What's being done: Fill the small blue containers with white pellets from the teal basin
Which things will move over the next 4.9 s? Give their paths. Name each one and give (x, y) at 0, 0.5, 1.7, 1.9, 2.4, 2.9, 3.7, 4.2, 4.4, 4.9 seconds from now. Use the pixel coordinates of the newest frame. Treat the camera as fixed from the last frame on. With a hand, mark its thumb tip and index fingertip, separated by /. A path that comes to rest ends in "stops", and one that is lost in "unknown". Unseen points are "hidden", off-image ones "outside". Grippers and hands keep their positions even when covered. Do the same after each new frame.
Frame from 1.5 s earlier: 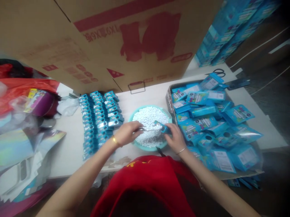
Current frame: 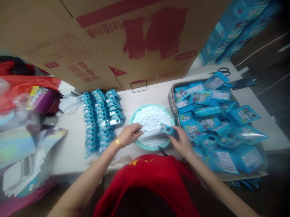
metal scoop: (148, 130) (156, 130) (118, 120) (118, 121) (135, 135) (148, 131) (154, 129) (139, 130) (148, 129) (149, 129)
small blue container: (168, 130) (161, 133) (118, 125) (119, 123) (117, 125) stops
small blue container: hidden hidden (206, 114) (207, 119) (173, 150) (172, 139) (161, 132) (170, 128) (173, 127) (169, 128)
left hand: (144, 133)/(144, 130) (148, 132)/(147, 135) (116, 127)/(115, 124) (117, 126)/(114, 121) (131, 139)/(132, 137) (148, 133)/(149, 130) (147, 133)/(148, 131) (136, 132)/(137, 132) (147, 132)/(148, 131) (144, 132)/(146, 129)
right hand: (170, 135)/(171, 128) (163, 137)/(162, 130) (212, 114)/(216, 112) (216, 119)/(213, 115) (176, 153)/(175, 139) (174, 144)/(176, 136) (166, 137)/(162, 129) (172, 134)/(173, 125) (174, 132)/(176, 125) (172, 133)/(171, 125)

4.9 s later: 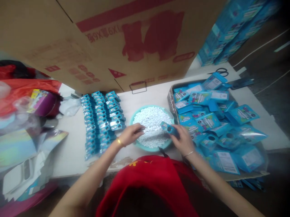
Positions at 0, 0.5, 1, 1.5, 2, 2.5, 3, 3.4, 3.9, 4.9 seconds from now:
metal scoop: (149, 130) (158, 129) (147, 127) (149, 129) (157, 128) (149, 131) (150, 128) (156, 127) (141, 131) (157, 129)
small blue container: (169, 129) (163, 130) (172, 126) (167, 129) (163, 129) (171, 127) (165, 129) (162, 130) (167, 126) (162, 131)
left hand: (144, 133)/(146, 130) (150, 129)/(149, 132) (146, 131)/(147, 129) (145, 132)/(146, 129) (148, 130)/(148, 131) (149, 133)/(150, 131) (145, 133)/(147, 129) (152, 130)/(151, 135) (138, 132)/(139, 131) (150, 130)/(150, 130)
right hand: (172, 134)/(171, 126) (167, 135)/(163, 127) (174, 133)/(176, 125) (171, 134)/(169, 126) (168, 134)/(164, 126) (173, 133)/(175, 125) (170, 134)/(168, 126) (166, 135)/(163, 127) (171, 133)/(170, 125) (167, 135)/(163, 127)

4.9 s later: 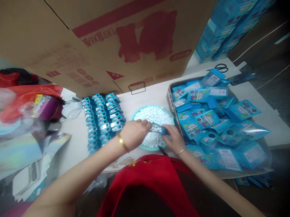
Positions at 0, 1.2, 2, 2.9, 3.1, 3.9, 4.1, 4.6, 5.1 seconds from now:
metal scoop: (155, 128) (118, 130) (148, 132) (150, 130) (153, 130) (149, 129) (148, 132) (153, 131) (148, 130)
small blue container: (159, 130) (119, 132) (117, 134) stops
small blue container: hidden (196, 96) (182, 139) (158, 135) (158, 134) (165, 135) (162, 135) (158, 135) (164, 134)
left hand: (147, 130)/(148, 130) (117, 137)/(114, 132) (149, 133)/(149, 132) (143, 133)/(142, 133) (146, 132)/(146, 134) (146, 132)/(146, 129) (143, 134)/(144, 131) (147, 135)/(147, 136) (147, 133)/(148, 131)
right hand: (165, 134)/(162, 126) (182, 102)/(192, 95) (182, 140)/(175, 129) (161, 139)/(161, 125) (160, 139)/(161, 126) (162, 142)/(170, 127) (161, 140)/(166, 126) (160, 141)/(161, 127) (161, 143)/(166, 127)

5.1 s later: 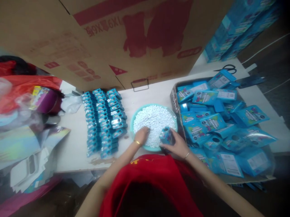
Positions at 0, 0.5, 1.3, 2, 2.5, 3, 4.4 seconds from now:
metal scoop: (149, 130) (150, 134) (146, 130) (153, 133) (152, 126) (149, 130) (130, 137)
small blue container: (166, 136) (164, 136) (171, 135) (162, 134) (161, 135) (169, 136) (131, 139)
left hand: (148, 133)/(149, 131) (145, 136)/(147, 132) (144, 133)/(144, 132) (147, 136)/(148, 133) (143, 131)/(142, 130) (150, 132)/(151, 129) (129, 147)/(126, 141)
right hand: (163, 145)/(169, 128) (162, 144)/(169, 128) (166, 141)/(177, 126) (164, 140)/(168, 126) (162, 141)/(167, 127) (164, 141)/(174, 127) (149, 144)/(150, 129)

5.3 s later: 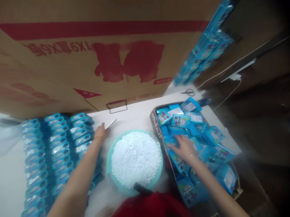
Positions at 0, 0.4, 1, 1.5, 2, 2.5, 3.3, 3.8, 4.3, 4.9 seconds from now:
metal scoop: (110, 124) (112, 118) (123, 181) (135, 167) (138, 178) (152, 185) (138, 168) (145, 184) (128, 172) (138, 171)
small blue container: (174, 146) (181, 140) (181, 178) (173, 188) (160, 173) (154, 173) (163, 167) (153, 172) (158, 170) (162, 170)
left hand: (110, 128)/(105, 125) (110, 126)/(110, 126) (117, 189)/(117, 183) (137, 169)/(137, 166) (131, 189)/(132, 176) (145, 196)/(144, 191) (135, 174)/(135, 169) (137, 195)/(135, 190) (120, 183)/(119, 182) (134, 176)/(133, 170)
right hand: (169, 144)/(173, 137) (183, 138)/(187, 132) (188, 186)/(177, 170) (176, 197)/(171, 177) (165, 180)/(163, 170) (161, 179)/(157, 169) (165, 176)/(167, 165) (161, 180)/(156, 169) (164, 178)/(162, 167) (165, 178)/(166, 167)

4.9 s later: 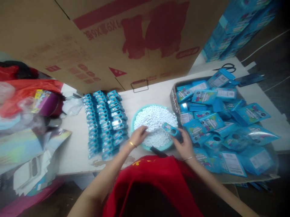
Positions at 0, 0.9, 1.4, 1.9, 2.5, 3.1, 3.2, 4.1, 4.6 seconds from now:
metal scoop: (152, 131) (145, 127) (147, 133) (150, 132) (157, 132) (153, 129) (153, 129) (160, 131) (162, 133)
small blue container: (171, 131) (166, 133) (160, 128) (172, 129) (162, 133) (170, 128) (170, 128) (163, 131) (158, 142)
left hand: (148, 132)/(148, 130) (139, 131)/(138, 130) (147, 134)/(147, 133) (146, 134)/(146, 132) (150, 136)/(151, 137) (154, 131)/(155, 129) (154, 131)/(154, 129) (150, 134)/(153, 131) (154, 147)/(155, 133)
right hand: (173, 137)/(176, 130) (170, 139)/(169, 130) (160, 132)/(163, 123) (173, 135)/(176, 127) (166, 137)/(164, 130) (172, 134)/(174, 127) (172, 134)/(175, 127) (167, 136)/(165, 129) (162, 145)/(160, 136)

